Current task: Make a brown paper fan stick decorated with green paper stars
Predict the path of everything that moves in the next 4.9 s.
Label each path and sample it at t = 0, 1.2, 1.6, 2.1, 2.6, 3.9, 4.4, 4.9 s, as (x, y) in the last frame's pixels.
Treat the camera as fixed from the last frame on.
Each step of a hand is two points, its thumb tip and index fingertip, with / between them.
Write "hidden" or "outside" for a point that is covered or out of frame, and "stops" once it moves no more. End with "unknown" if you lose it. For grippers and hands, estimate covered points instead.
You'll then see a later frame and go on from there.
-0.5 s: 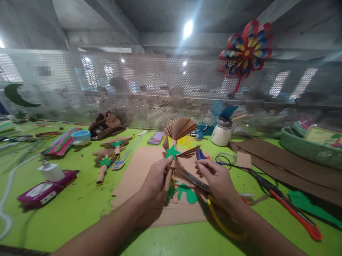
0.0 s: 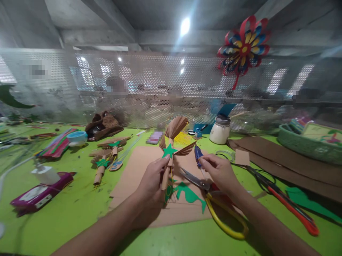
blue hot glue gun: (199, 154) (207, 157) (203, 164) (204, 165) (205, 165) (206, 165) (205, 166) (202, 157)
left hand: (172, 158)/(176, 159) (166, 155)/(170, 159) (167, 156)/(172, 160) (169, 157)/(172, 162) (169, 157)/(172, 162) (169, 158)/(173, 161) (168, 157)/(172, 160) (166, 155)/(169, 159)
right hand: (202, 160)/(199, 163) (208, 165)/(202, 166) (203, 175)/(194, 172) (203, 175)/(194, 172) (204, 176)/(197, 178) (204, 176)/(198, 179) (204, 176)/(200, 181) (202, 163)/(202, 160)

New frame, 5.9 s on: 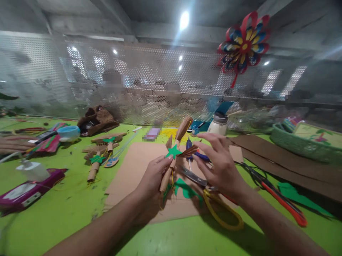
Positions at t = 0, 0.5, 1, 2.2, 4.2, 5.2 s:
brown paper fan stick with green star: (174, 151) (175, 153) (176, 154) (179, 158) (169, 146) (165, 145)
left hand: (176, 158)/(178, 160) (176, 159)/(178, 160) (178, 159)/(181, 160) (181, 164)/(181, 166) (168, 152)/(169, 153) (168, 153)/(169, 150)
right hand: (198, 156)/(193, 146) (186, 171)/(182, 165) (183, 174)/(179, 169) (174, 186)/(182, 177) (231, 170)/(241, 180) (211, 161)/(208, 167)

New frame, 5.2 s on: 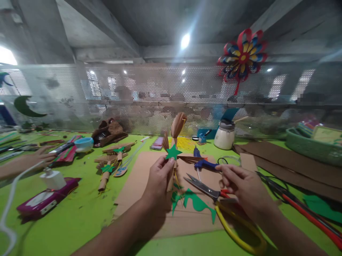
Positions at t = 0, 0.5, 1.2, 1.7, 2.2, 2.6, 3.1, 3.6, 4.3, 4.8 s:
brown paper fan stick with green star: (173, 152) (169, 152) (177, 153) (183, 159) (186, 158) (185, 158) (185, 160) (187, 162) (189, 158) (174, 149)
left hand: (177, 160)/(177, 158) (172, 158)/(173, 159) (181, 161)/(181, 161) (187, 168)/(185, 165) (188, 168)/(187, 166) (189, 168)/(187, 167) (189, 170)/(186, 167) (192, 171)/(190, 173) (192, 170)/(194, 174) (178, 157)/(178, 158)
right hand: (221, 167)/(219, 175) (207, 178)/(205, 177) (187, 177)/(185, 179) (181, 181)/(180, 177) (179, 187)/(178, 188) (180, 187)/(179, 188) (189, 173)/(182, 175) (191, 172)/(184, 176) (194, 169)/(183, 183) (217, 152)/(211, 156)

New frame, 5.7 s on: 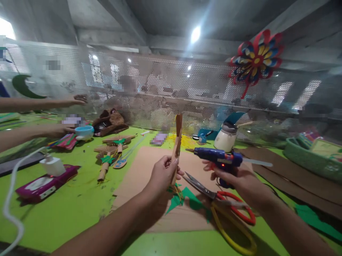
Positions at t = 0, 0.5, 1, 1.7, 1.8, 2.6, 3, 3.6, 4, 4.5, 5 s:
brown paper fan stick with green star: (176, 151) (181, 153) (182, 153) (182, 153) (182, 153) (182, 152) (179, 149) (183, 149) (194, 156) (189, 156) (188, 156)
blue hot glue gun: (219, 157) (211, 170) (209, 171) (209, 172) (210, 172) (225, 158) (212, 155) (203, 159) stops
left hand: (181, 159)/(178, 162) (186, 164)/(182, 167) (186, 165)/(183, 168) (187, 165)/(183, 168) (186, 164)/(182, 168) (184, 163)/(180, 169) (182, 159)/(181, 164) (187, 165)/(184, 165) (194, 176)/(191, 169) (193, 172)/(189, 171) (193, 173)/(188, 169)
right hand: (213, 168)/(208, 169) (206, 180)/(201, 175) (206, 181)/(204, 181) (206, 183)/(203, 184) (206, 182)/(203, 182) (216, 169)/(215, 174) (209, 159)/(209, 159) (206, 156)/(203, 155) (205, 156)/(201, 153) (200, 173)/(197, 167) (196, 179)/(190, 167)

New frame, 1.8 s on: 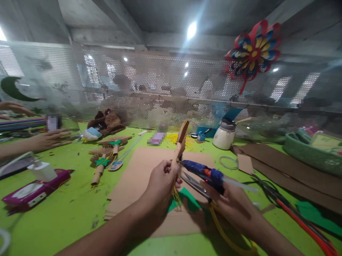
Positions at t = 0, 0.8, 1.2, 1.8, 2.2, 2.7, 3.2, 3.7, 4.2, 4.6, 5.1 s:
brown paper fan stick with green star: (178, 153) (178, 153) (174, 149) (179, 149) (190, 156) (184, 157) stops
blue hot glue gun: (206, 174) (221, 158) (209, 155) (199, 159) stops
left hand: (182, 165)/(179, 169) (180, 164)/(177, 170) (178, 160)/(177, 165) (183, 166)/(180, 166) (190, 177)/(187, 170) (189, 173)/(185, 172) stops
right hand: (203, 183)/(200, 183) (213, 169)/(213, 175) (207, 159)/(207, 158) (203, 156)/(200, 155) (201, 156)/(198, 153) (196, 174)/(193, 168) (192, 181)/(186, 168) (191, 182)/(185, 168) (189, 186)/(184, 167) (190, 183)/(185, 168) (190, 183)/(183, 167)

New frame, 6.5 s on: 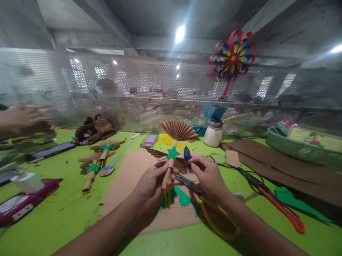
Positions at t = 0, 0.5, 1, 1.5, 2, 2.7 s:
brown paper fan stick with green star: (173, 153) (169, 149) (174, 155) (170, 155) (169, 153) (163, 151)
left hand: (170, 166)/(172, 164) (169, 162)/(171, 161) (176, 169)/(177, 167) (175, 167)/(177, 170) (173, 163)/(174, 166) (167, 159)/(169, 161)
right hand: (192, 164)/(188, 164) (173, 176)/(173, 186) (167, 184)/(170, 190) (163, 189)/(167, 194) (162, 191)/(165, 198) (160, 199)/(155, 219)

